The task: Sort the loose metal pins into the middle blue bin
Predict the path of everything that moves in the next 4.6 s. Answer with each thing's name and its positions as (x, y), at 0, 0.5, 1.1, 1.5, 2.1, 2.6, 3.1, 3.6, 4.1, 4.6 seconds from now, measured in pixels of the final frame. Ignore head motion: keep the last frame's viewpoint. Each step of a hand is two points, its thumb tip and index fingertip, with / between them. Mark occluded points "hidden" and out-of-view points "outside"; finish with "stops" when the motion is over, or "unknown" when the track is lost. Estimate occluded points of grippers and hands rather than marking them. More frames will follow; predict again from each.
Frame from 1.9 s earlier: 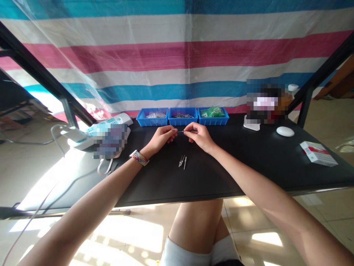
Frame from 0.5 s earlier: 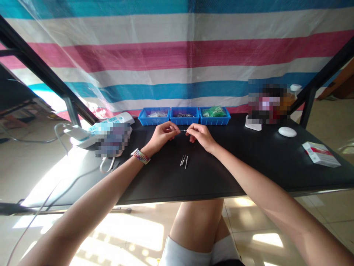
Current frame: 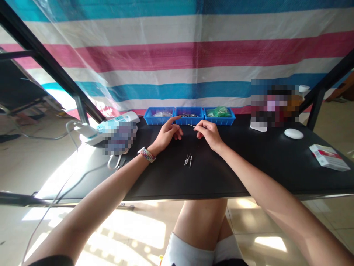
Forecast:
thin metal pin: (192, 126) (190, 107) hidden hidden hidden hidden hidden hidden hidden hidden
thin metal pin: (186, 159) (186, 159) hidden hidden (186, 133) (186, 127) stops
left hand: (181, 126)/(182, 118) (179, 128)/(177, 113) (177, 129)/(179, 122) (177, 129)/(179, 123) (179, 123)/(182, 129) (182, 125)/(182, 133) (184, 127)/(181, 132) (186, 130)/(181, 132) (183, 127)/(181, 130) (181, 124)/(180, 133)
right hand: (195, 127)/(197, 131) (195, 107)/(197, 113) (186, 162)/(182, 160) (188, 162)/(184, 164) (190, 134)/(192, 132) (191, 127)/(192, 127) (190, 127)/(192, 128) (191, 124)/(193, 132) (191, 128)/(193, 131) (188, 131)/(192, 131)

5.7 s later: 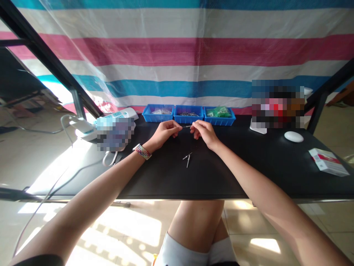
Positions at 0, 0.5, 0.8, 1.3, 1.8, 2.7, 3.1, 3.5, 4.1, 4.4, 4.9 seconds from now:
thin metal pin: (186, 126) (186, 128) (186, 127) (184, 128) (185, 128) (186, 125) (202, 98) hidden hidden hidden hidden
thin metal pin: (186, 157) (186, 157) (186, 157) (186, 157) (186, 157) (186, 157) (186, 157) (186, 157) (190, 143) (191, 137) (187, 127)
right hand: (191, 122)/(192, 129) (189, 125)/(191, 131) (189, 126)/(191, 130) (188, 129)/(190, 129) (188, 128)/(191, 128) (191, 127)/(194, 127) (205, 104)/(204, 105) (194, 122)/(194, 124) (186, 153)/(184, 155) (189, 138)/(190, 137) (191, 125)/(193, 126)

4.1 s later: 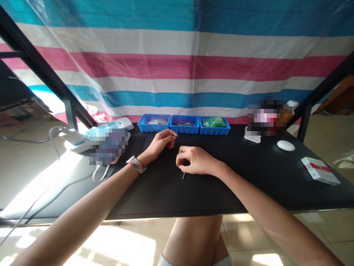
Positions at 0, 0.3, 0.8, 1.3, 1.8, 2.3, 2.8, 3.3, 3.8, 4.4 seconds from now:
thin metal pin: (186, 154) (188, 148) (184, 138) stops
left hand: (177, 138)/(177, 137) (177, 138)/(177, 137) (178, 136)/(178, 143) (182, 140)/(177, 143) (182, 142)/(175, 143) (178, 135)/(177, 144) (180, 138)/(176, 144) (182, 141)/(176, 144) (182, 143)/(176, 143) (180, 137)/(177, 145)
right hand: (182, 165)/(181, 167) (185, 149)/(186, 149) (188, 137)/(189, 137) (187, 139)/(188, 138) (185, 138)/(188, 144) (185, 141)/(188, 142) (185, 141)/(187, 141) (189, 135)/(189, 143) (186, 139)/(188, 144) (187, 140)/(188, 142)

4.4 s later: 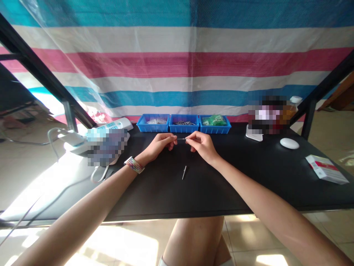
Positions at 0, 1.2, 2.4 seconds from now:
thin metal pin: (181, 139) (190, 118) hidden
thin metal pin: (184, 172) (184, 172) (176, 182)
left hand: (179, 137)/(176, 144) (187, 155)/(182, 155) (180, 183)/(182, 174)
right hand: (186, 140)/(187, 141) (195, 125)/(194, 124) (190, 139)/(187, 141)

